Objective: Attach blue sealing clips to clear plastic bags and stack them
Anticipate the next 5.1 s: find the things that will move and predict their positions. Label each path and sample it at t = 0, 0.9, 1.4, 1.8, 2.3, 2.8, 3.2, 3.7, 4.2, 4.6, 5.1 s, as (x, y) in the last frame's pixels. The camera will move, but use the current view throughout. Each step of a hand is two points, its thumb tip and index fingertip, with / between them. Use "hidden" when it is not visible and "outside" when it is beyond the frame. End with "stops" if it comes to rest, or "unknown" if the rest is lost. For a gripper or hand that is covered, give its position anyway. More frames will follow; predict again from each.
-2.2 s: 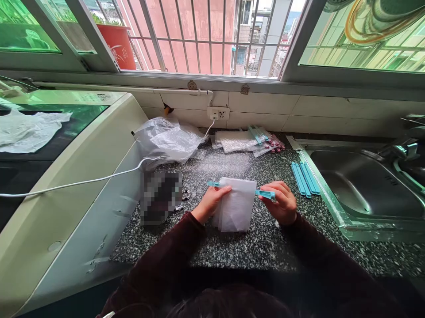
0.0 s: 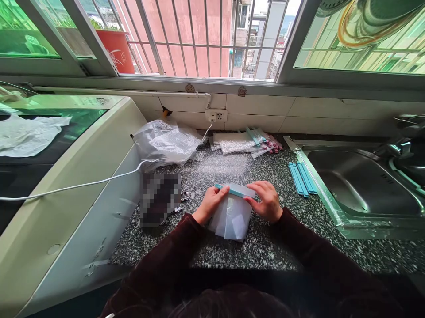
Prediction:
folded clear plastic bag: (231, 215) (232, 213) (232, 213) (232, 212) (235, 205) (236, 204) (231, 206) (230, 200) (229, 202) (235, 170) (234, 145)
blue sealing clip: (236, 193) (236, 192) (237, 192) (237, 192) (240, 186) (240, 187) (234, 187) (228, 182) (230, 183) (237, 158) (243, 136)
left hand: (231, 187)/(224, 199) (230, 185)/(223, 194) (229, 185)/(222, 194) (228, 185)/(221, 194) (236, 202)/(234, 201) (235, 199)/(232, 198) (232, 190)/(229, 188) (227, 184)/(226, 181) (231, 184)/(228, 184) (235, 167)/(230, 158) (231, 151)/(225, 141)
right hand: (245, 196)/(246, 187) (246, 195)/(247, 198) (246, 195)/(248, 198) (246, 194)/(249, 198) (251, 191)/(253, 195) (251, 192)/(252, 194) (247, 194)/(247, 191) (247, 192)/(249, 191) (244, 188)/(244, 185) (249, 165)/(249, 163) (249, 147)/(250, 146)

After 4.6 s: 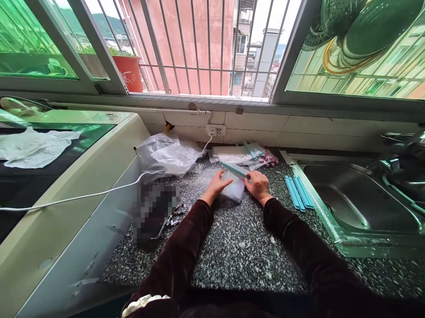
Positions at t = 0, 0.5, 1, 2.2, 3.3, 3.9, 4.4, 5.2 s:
folded clear plastic bag: (232, 183) (232, 159) (233, 152) stops
blue sealing clip: (235, 170) (241, 150) stops
crinkled clear plastic bag: hidden hidden hidden (176, 156) (214, 186) (236, 230) (229, 233) (226, 230)
left hand: (232, 180)/(228, 171) (229, 164)/(224, 154) (233, 160)/(228, 153) (157, 149)/(155, 148) (195, 197)/(190, 201) (220, 251)/(214, 254) (215, 249)/(216, 245) (200, 229)/(205, 217)
right hand: (246, 178)/(246, 176) (246, 160)/(247, 159) (245, 154)/(246, 155) (197, 171)/(195, 165) (236, 187)/(234, 189) (261, 236)/(257, 237) (249, 229)/(242, 223) (243, 227)/(241, 229)

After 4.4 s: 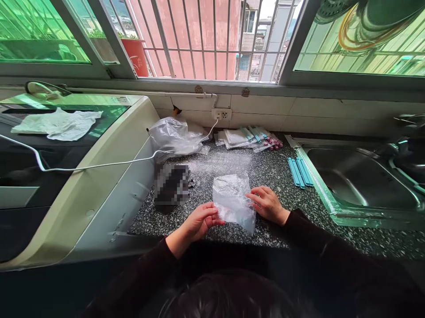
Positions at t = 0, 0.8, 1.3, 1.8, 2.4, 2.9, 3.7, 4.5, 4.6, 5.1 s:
crinkled clear plastic bag: (233, 201) (230, 200) (228, 204) (227, 206) (230, 198) (226, 185) (222, 186) (235, 181) (238, 180) (241, 179)
left hand: (221, 210)/(222, 209) (208, 198)/(212, 189) (217, 208)/(220, 203) (213, 207)/(220, 204) (215, 203)/(220, 205) (211, 196)/(213, 181) (213, 200)/(218, 198) (227, 185)/(233, 183) (233, 185)/(240, 183) (234, 185)/(227, 160)
right hand: (250, 201)/(245, 196) (245, 198)/(243, 200) (253, 211)/(249, 201) (244, 205)/(241, 205) (245, 201)/(244, 204) (239, 178)/(247, 186) (243, 186)/(241, 188) (237, 188)/(238, 176) (235, 186)/(235, 178) (257, 173)/(256, 175)

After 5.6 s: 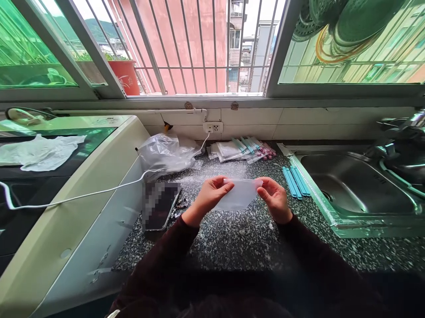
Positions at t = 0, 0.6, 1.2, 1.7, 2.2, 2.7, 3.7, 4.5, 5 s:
crinkled clear plastic bag: (236, 194) (229, 198) (221, 194) (222, 204) (225, 210) (222, 214) (221, 214) (220, 214) (221, 220)
blue sealing clip: (289, 182) (289, 182) (289, 182) (289, 182) (288, 180) (279, 179) (227, 191) (227, 193) (227, 196)
left hand: (237, 184)/(232, 187) (225, 184)/(224, 187) (218, 183)/(217, 182) (219, 190)/(218, 192) (225, 200)/(227, 198) (225, 197)/(226, 199) (219, 195)/(220, 196) (219, 188)/(222, 196) (223, 191)/(224, 199)
right hand: (257, 188)/(254, 184) (240, 197)/(242, 196) (237, 207)/(240, 212) (286, 187)/(287, 189) (289, 187)/(296, 189) (284, 187)/(288, 189) (241, 196)/(241, 195) (240, 197)/(240, 196) (231, 203)/(233, 197)

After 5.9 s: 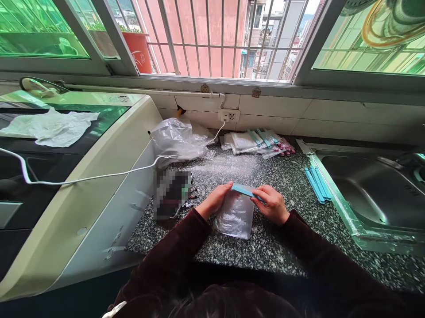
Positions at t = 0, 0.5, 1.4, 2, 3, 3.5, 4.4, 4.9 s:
blue sealing clip: (244, 191) (245, 191) (245, 191) (245, 190) (247, 189) (254, 188) (271, 189) (271, 187)
left hand: (235, 181)/(238, 192) (236, 183)/(237, 192) (236, 184)/(237, 192) (236, 184)/(237, 191) (235, 183)/(235, 191) (235, 182)/(235, 191) (228, 178)/(228, 186) (226, 176)/(226, 183)
right hand: (252, 197)/(250, 193) (254, 195)/(250, 192) (255, 195)/(252, 193) (255, 195)/(252, 192) (257, 193)/(255, 189) (264, 191)/(261, 187) (283, 186)/(281, 184) (291, 186)/(288, 181)

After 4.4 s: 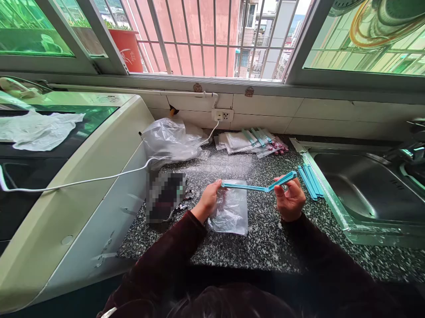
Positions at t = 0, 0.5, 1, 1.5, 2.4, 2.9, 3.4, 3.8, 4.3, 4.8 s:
crinkled clear plastic bag: (230, 208) (228, 206) (226, 204) (224, 203) (222, 204) (224, 201) (229, 205) stops
blue sealing clip: (264, 188) (265, 186) (263, 183) (260, 181) (259, 187) (260, 187) (258, 185) (255, 189) stops
left hand: (222, 178)/(222, 186) (220, 176)/(220, 184) (217, 175)/(218, 182) (214, 174)/(214, 180) (214, 173)/(217, 185) (224, 181)/(222, 183) (232, 192)/(231, 190) stops
right hand: (276, 185)/(274, 182) (284, 184)/(281, 180) (287, 182)/(283, 178) (286, 181)/(281, 178) (254, 191)/(256, 185) (257, 189)/(258, 187) (256, 186)/(257, 184) (254, 191)/(253, 189) (256, 191)/(256, 188) (257, 191)/(257, 189)

